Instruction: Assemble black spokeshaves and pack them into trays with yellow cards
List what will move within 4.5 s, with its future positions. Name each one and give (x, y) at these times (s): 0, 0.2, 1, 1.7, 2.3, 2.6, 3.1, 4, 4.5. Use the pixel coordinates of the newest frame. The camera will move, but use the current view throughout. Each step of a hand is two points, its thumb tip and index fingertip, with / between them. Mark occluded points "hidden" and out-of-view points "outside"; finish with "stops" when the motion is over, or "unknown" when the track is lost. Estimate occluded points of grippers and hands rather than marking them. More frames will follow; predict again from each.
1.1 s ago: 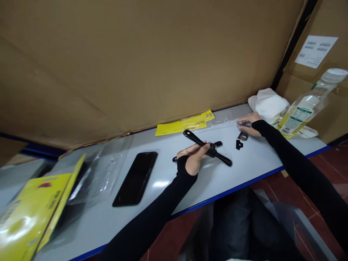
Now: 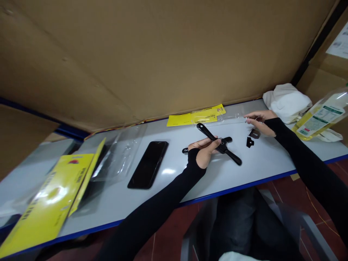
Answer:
small silver screw: (246, 119) (239, 129) (220, 140) (222, 139) hidden hidden hidden hidden hidden
right hand: (245, 121)/(244, 119) (236, 131)/(240, 129) (219, 143)/(226, 146) (223, 140)/(229, 149) (231, 145)/(219, 139) (228, 145)/(222, 143) (230, 149)/(220, 142) (228, 150)/(232, 148) (228, 152)/(232, 152)

